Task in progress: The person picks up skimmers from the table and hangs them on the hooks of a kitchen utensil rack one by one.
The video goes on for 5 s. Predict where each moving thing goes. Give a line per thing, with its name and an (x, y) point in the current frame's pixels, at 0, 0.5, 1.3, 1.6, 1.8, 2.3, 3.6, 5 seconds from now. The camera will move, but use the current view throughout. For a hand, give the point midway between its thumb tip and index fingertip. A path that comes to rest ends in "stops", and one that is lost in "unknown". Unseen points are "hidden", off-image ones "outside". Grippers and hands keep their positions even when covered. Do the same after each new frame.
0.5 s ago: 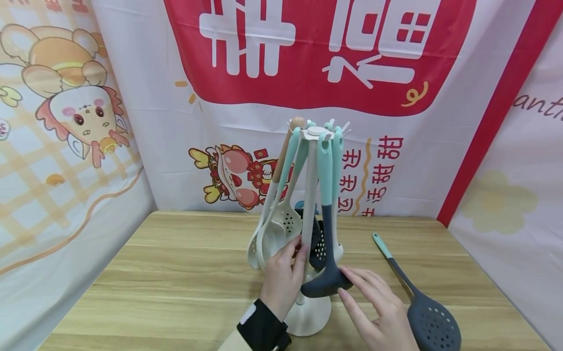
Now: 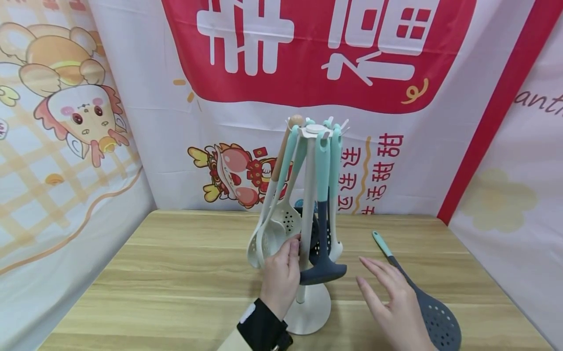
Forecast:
dark gray skimmer with mint handle: (411, 285) (411, 285) (410, 284) (409, 284) (409, 284) (407, 284) (395, 228) (362, 223)
right hand: (354, 265) (382, 261) (402, 278) (404, 281) (406, 283) (407, 284) (399, 251) (374, 249)

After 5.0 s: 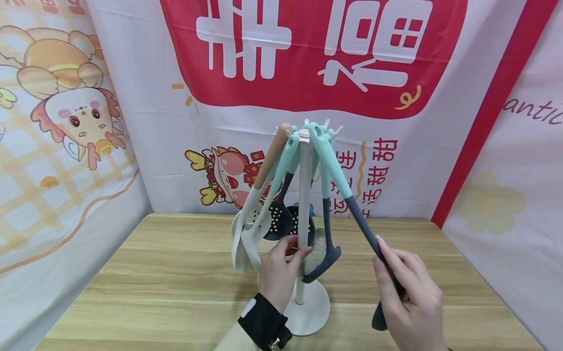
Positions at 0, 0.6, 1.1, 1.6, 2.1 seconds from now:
dark gray skimmer with mint handle: (363, 224) (360, 227) (353, 230) (337, 232) (320, 230)
right hand: (373, 250) (368, 254) (359, 256) (339, 262) (321, 263)

